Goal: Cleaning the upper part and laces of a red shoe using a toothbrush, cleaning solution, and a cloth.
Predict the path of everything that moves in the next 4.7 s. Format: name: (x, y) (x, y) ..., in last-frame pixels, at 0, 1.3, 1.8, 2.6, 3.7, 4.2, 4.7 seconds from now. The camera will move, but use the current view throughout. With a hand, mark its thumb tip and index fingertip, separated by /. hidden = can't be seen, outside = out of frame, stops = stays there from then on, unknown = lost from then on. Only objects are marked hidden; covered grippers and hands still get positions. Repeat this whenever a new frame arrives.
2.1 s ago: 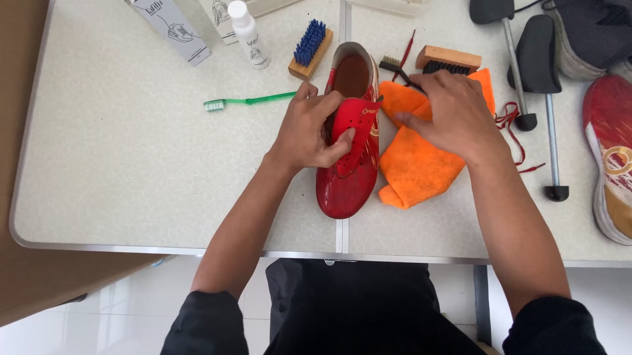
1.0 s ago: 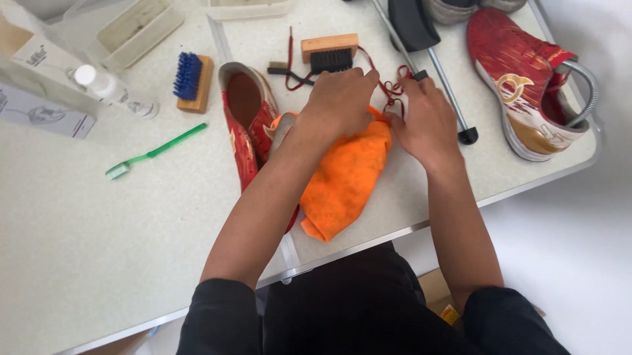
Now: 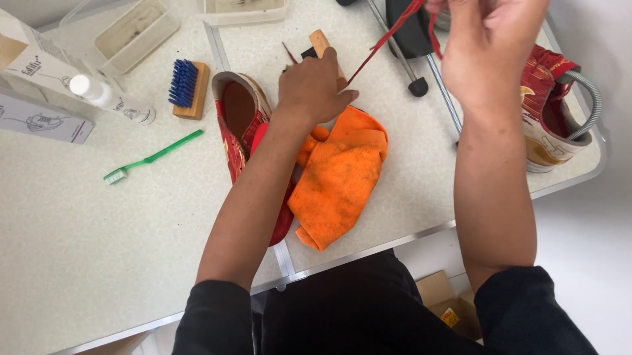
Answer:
red shoelace: (400, 22) hidden (200, 88) (147, 105) (209, 43) (100, 58) (47, 103)
left hand: (356, 93)/(330, 79) (242, 111)/(214, 54) (214, 85)/(209, 107) (170, 63)/(169, 88) (206, 76)/(217, 118) (81, 32)/(151, 27) (107, 46)/(162, 66)

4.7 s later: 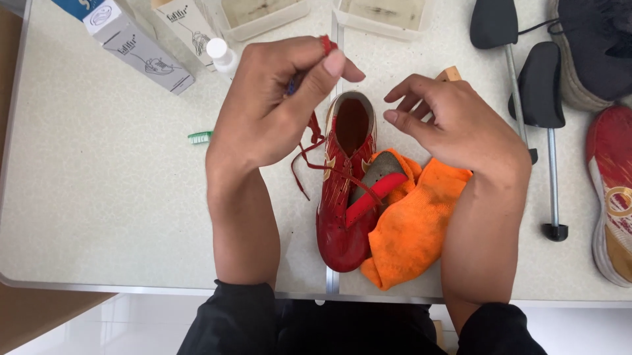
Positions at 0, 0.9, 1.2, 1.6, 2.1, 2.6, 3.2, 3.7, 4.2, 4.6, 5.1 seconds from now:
red shoelace: (314, 123) (135, 143) (170, 139) (172, 96) (152, 18) (146, 11) outside outside outside (346, 8) (375, 63)
green toothbrush: (200, 138) (233, 142) (229, 125) outside outside outside outside outside outside outside outside
left hand: (344, 62)/(361, 87) (54, 86)/(155, 94) (132, 35)/(185, 49) outside outside outside (355, 1)/outside (375, 12)/(367, 2) outside (370, 10)/outside (395, 92)/(407, 62)
right hand: (386, 117)/(385, 110) (266, 125)/(269, 136) (297, 123)/(286, 127) (335, 13)/(333, 9) outside outside outside outside outside outside/(462, 12) (393, 51)/(438, 42)

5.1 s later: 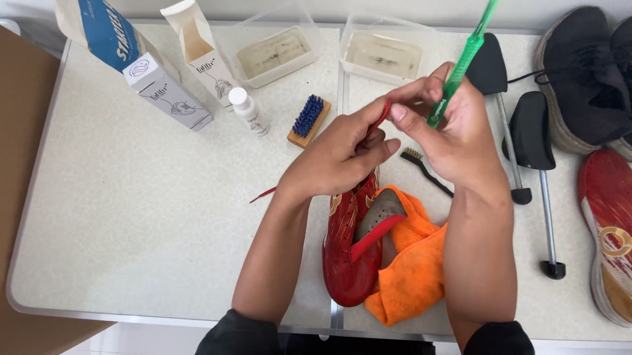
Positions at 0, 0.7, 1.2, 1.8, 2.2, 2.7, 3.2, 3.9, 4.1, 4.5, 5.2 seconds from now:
red shoe without laces: (352, 227) (352, 227) (352, 227) (352, 227) (352, 227) (352, 227) (352, 227) (352, 227) (352, 227) (352, 227) (388, 117)
red shoelace: (380, 116) (390, 136) (407, 111) (370, 108) (370, 90) (394, 131) (390, 145) (396, 133) (366, 108) (325, 139) (300, 207)
green toothbrush: (470, 51) (495, 69) (525, 55) (462, 56) (430, 101) (507, 80) (494, 83) (517, 97) (504, 70) (360, 132) (466, 78)
left hand: (398, 142)/(408, 116) (410, 144)/(427, 141) (398, 121)/(391, 121) (392, 127)/(397, 85) (380, 106)/(398, 76) (426, 179)/(439, 101) (439, 198)/(444, 116) (434, 193)/(436, 114) (411, 143)/(399, 86) (377, 173)/(360, 96) (408, 232)/(383, 171)
right hand: (395, 106)/(435, 102) (408, 121)/(445, 121) (418, 92)/(470, 93) (490, 90)/(449, 101) (454, 100)/(508, 52) (529, 61)/(553, 24) (506, 62)/(531, 47) (570, 59)/(573, 46) (475, 96)/(479, 85) (368, 145)/(364, 142) (451, 85)/(468, 102)

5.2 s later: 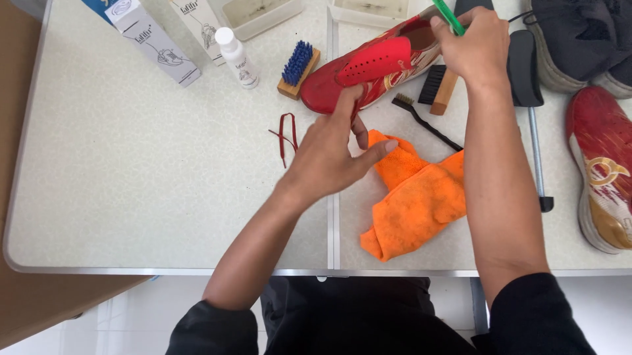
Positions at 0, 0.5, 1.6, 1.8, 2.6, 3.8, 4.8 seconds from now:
red shoelace: (288, 136) (299, 163) (116, 231) (223, 204) (324, 103) (383, 58) (375, 67)
green toothbrush: (447, 15) (406, 114) (506, 83) (532, 76) (404, 78) (460, 18) (482, 13)
orange cloth: (415, 197) (407, 202) (439, 238) (376, 215) (357, 207) stops
left hand: (394, 151)/(368, 96) (375, 223)/(372, 170) (251, 229)/(132, 160) (282, 113)/(259, 64) (357, 115)/(345, 73) (395, 114)/(408, 42) (387, 119)/(405, 37)
right hand: (433, 23)/(451, 40) (406, 139)/(406, 134) (526, 208)/(549, 182) (482, 106)/(503, 92) (409, 93)/(409, 99) outside outside

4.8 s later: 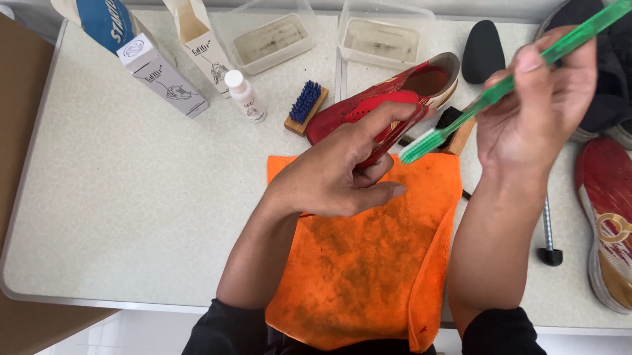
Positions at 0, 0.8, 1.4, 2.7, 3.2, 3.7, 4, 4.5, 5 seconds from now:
red shoelace: (390, 141) (399, 136) (397, 149) (403, 137) (419, 130) (437, 120) (380, 179) (362, 117) (357, 111)
green toothbrush: (502, 89) (485, 95) (527, 81) (526, 83) (516, 82) (509, 78) (468, 91) (447, 69) (484, 72)
left hand: (399, 192)/(422, 117) (403, 195)/(429, 121) (411, 194)/(438, 115) (404, 200)/(436, 114) (406, 198)/(442, 115) (398, 193)/(439, 119) (406, 196)/(439, 117) (400, 150)/(402, 69) (351, 107)/(383, 50)
right hand: (518, 51)/(537, 45) (508, 70)/(528, 54) (578, 53)/(583, 33) (576, 54)/(586, 41) (574, 45)/(573, 25) (557, 41)/(558, 20) (502, 58)/(511, 32) (456, 62)/(468, 24) (489, 65)/(490, 41)

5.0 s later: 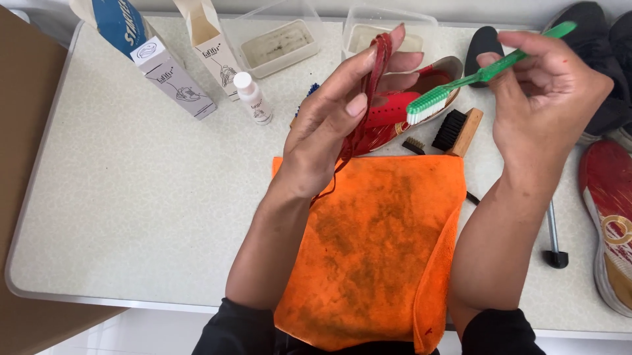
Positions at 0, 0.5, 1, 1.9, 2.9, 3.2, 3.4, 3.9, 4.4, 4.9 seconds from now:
red shoelace: (365, 104) (370, 99) (372, 125) (389, 111) (358, 103) (387, 92) (400, 90) (400, 89) (400, 95) (411, 101)
green toothbrush: (489, 71) (427, 86) (451, 97) (426, 127) (421, 92) (433, 109) (453, 102) (449, 102) (426, 111) (453, 113)
left hand: (360, 100)/(392, 45) (397, 126)/(400, 74) (395, 151)/(412, 95) (393, 160)/(413, 92) (339, 103)/(395, 59) (398, 131)/(412, 81) (400, 127)/(420, 80) (387, 109)/(415, 87) (388, 114)/(413, 97) (397, 123)/(424, 99)
right hand: (493, 64)/(494, 41) (460, 95)/(419, 109) (453, 94)/(447, 96) (429, 117)/(432, 111) (429, 89)/(421, 96) (439, 98)/(445, 92) (451, 108)/(456, 81) (444, 91)/(444, 80) (436, 92)/(431, 87) (443, 91)/(441, 93)

